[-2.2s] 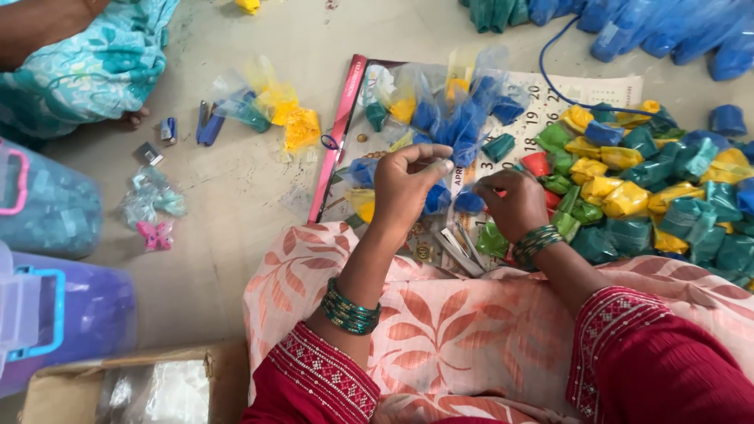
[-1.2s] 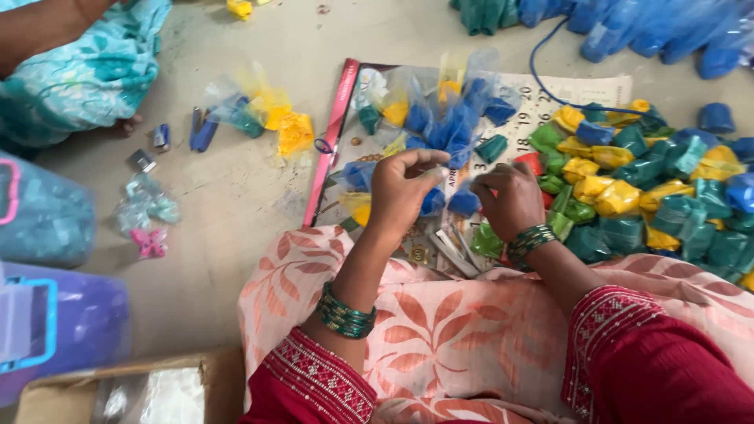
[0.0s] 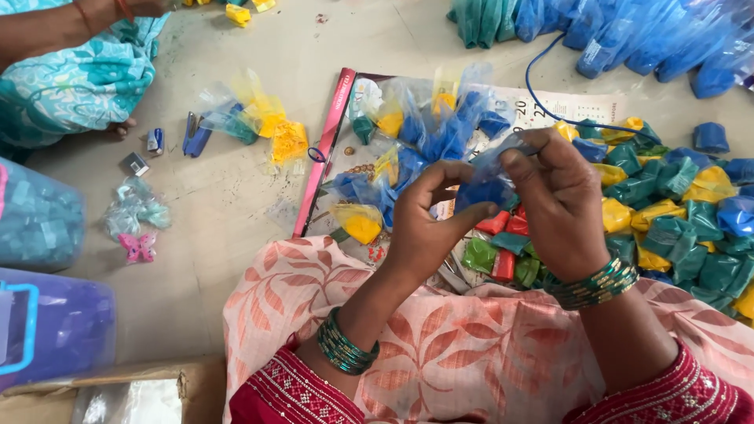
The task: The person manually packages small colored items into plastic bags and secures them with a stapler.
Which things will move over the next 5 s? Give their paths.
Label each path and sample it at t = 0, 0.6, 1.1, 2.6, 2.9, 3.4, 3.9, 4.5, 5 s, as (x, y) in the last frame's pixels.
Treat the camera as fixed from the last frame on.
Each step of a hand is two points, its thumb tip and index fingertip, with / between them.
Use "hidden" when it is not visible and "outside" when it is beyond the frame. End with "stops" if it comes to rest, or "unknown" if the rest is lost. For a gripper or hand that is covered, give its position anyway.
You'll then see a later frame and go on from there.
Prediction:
small plastic bag of blue powder: (487, 186) (464, 204) (444, 191) (500, 172) (478, 180) (459, 210) (453, 216) (462, 225) (454, 215)
left hand: (493, 209)/(476, 179) (460, 187)/(454, 186) (431, 166)/(423, 172) (495, 203)/(481, 175) (475, 188)/(466, 173) (446, 174)/(428, 165) (450, 180)/(452, 170) (443, 183)/(452, 177) (431, 175)/(442, 179)
right hand: (509, 159)/(507, 151) (478, 197)/(473, 171) (461, 204)/(477, 181) (521, 162)/(533, 161) (496, 179)/(504, 172) (483, 189)/(495, 177) (479, 192)/(479, 181) (495, 178)/(482, 177) (490, 189)/(476, 190)

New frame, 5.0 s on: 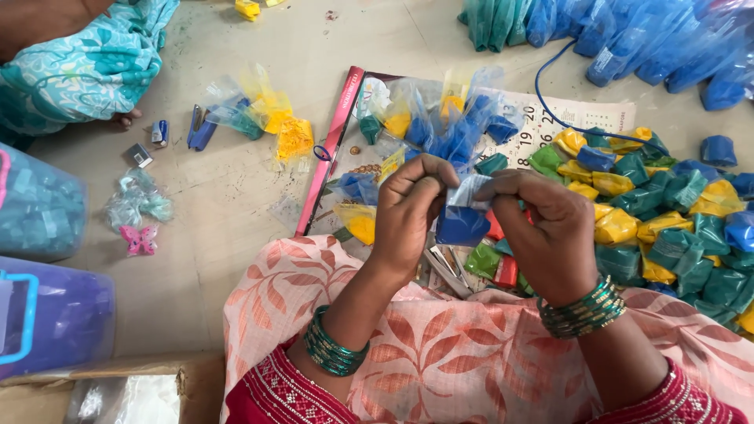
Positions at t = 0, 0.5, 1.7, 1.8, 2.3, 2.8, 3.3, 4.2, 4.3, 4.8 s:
left hand: (441, 178)/(452, 182) (467, 192)/(470, 176) (469, 192)/(469, 166) (464, 187)/(467, 165) (448, 181)/(460, 173) (458, 189)/(456, 170) (466, 193)/(468, 167) (414, 168)/(422, 155) (417, 168)/(428, 156) (419, 173)/(430, 162)
right hand: (500, 195)/(486, 195) (507, 190)/(490, 187) (486, 191)/(483, 177) (490, 188)/(486, 175) (489, 202)/(473, 193) (496, 206)/(473, 190) (492, 195)/(489, 184) (472, 210)/(475, 209) stops

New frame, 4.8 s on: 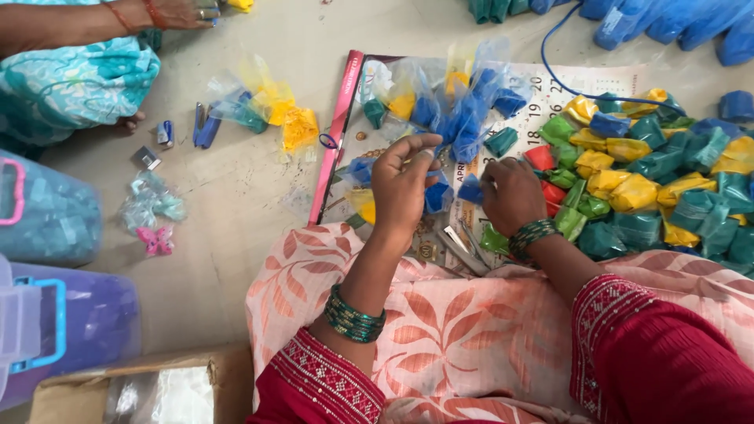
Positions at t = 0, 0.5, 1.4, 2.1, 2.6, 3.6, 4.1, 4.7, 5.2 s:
small plastic bag of blue powder: (471, 190) (467, 196) (486, 204) (487, 197) (481, 195) (476, 180) (459, 170) (462, 175) (438, 172)
left hand: (428, 152)/(438, 140) (436, 164)/(445, 147) (482, 176)/(488, 182) (463, 174)/(475, 173) (472, 180)/(472, 179) (494, 191)/(487, 166) (475, 161)/(477, 152) (480, 170)/(481, 162) (449, 161)/(455, 161)
right hand: (484, 188)/(486, 187) (481, 189)/(484, 188) (509, 179)/(505, 170) (518, 191)/(501, 179) (515, 193)/(489, 174) (503, 182)/(499, 175) (486, 185)/(491, 182) (481, 189)/(490, 186) (461, 233)/(474, 216)

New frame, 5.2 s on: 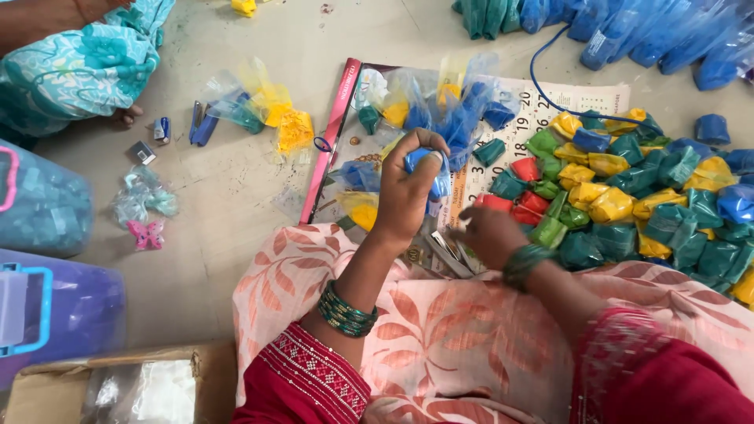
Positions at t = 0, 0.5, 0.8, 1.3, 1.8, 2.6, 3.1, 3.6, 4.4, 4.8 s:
small plastic bag of blue powder: (426, 167) (425, 169) (437, 178) (446, 182) (448, 174) (424, 161) (439, 171) (620, 131) hidden hidden
silver and white stapler: (448, 253) (477, 213) (480, 216) (479, 213) (494, 200) (460, 210) (448, 251) stops
small plastic bag of blue powder: (496, 114) (496, 114) (496, 114) (496, 114) (496, 114) (496, 114) (496, 114) (496, 114) (494, 117) (481, 155)
left hand: (438, 157)/(443, 157) (439, 168)/(446, 165) (455, 182)/(458, 179) (463, 189)/(465, 184) (471, 198)/(468, 180) (406, 143)/(420, 145) (430, 155)/(435, 155) (421, 153)/(433, 155) (427, 159)/(427, 147) (461, 180)/(465, 152)
right hand: (449, 232)/(462, 216) (472, 225)/(472, 200) (477, 239)/(462, 206) (470, 232)/(459, 209) (474, 215)/(475, 189) (449, 219)/(462, 195) (462, 181)/(457, 180) (634, 160)/(633, 158) (520, 103)/(522, 98) (520, 128)/(523, 129)

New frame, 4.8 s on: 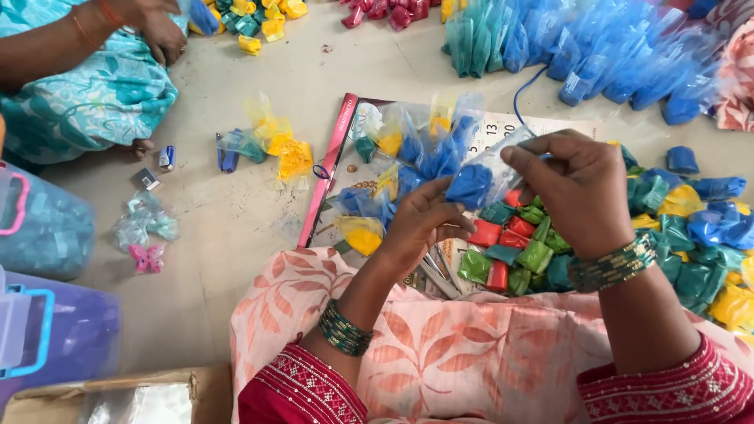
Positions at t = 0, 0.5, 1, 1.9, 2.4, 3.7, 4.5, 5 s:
small plastic bag of blue powder: (474, 183) (492, 191) (539, 168) (497, 190) (491, 203) (507, 191) (461, 179) (467, 174)
left hand: (455, 205)/(458, 179) (453, 197)/(466, 206) (466, 205)/(462, 177) (454, 199)/(473, 181) (448, 199)/(476, 213) (473, 218)/(483, 209) (456, 201)/(467, 198) (461, 204)/(472, 198)
right hand: (510, 158)/(513, 159) (503, 163)/(510, 150) (566, 145)/(570, 138) (529, 165)/(541, 151) (516, 191)/(518, 172) (531, 163)/(546, 146) (504, 217)/(530, 169) (471, 218)/(481, 185)

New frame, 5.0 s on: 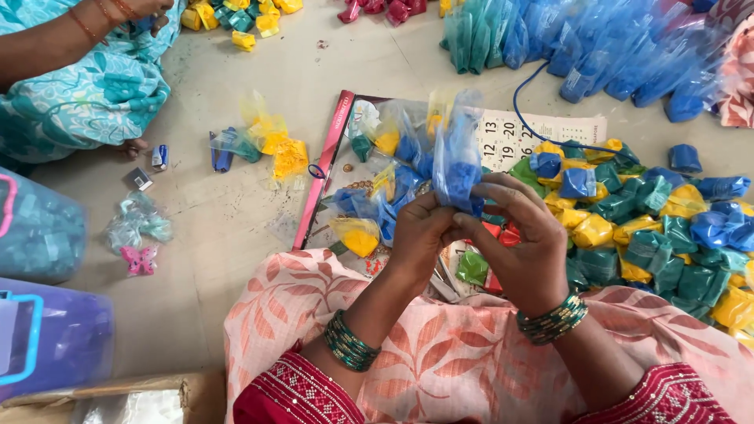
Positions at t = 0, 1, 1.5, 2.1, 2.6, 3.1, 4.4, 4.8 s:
small plastic bag of blue powder: (458, 177) (487, 210) (487, 206) (467, 190) (481, 188) (481, 194) (468, 226) (479, 227)
left hand: (454, 206)/(465, 200) (464, 231)/(472, 229) (468, 235)/(478, 232) (458, 220)/(470, 218) (464, 214)/(450, 185) (483, 220)/(468, 200) (458, 195)/(448, 200) (474, 208)/(466, 208)
right hand: (463, 222)/(473, 188) (528, 214)/(524, 184) (526, 189)/(546, 178) (503, 211)/(533, 164) (491, 209)/(510, 190) (486, 220)/(491, 188) (478, 215)/(487, 208) (503, 194)/(514, 188)

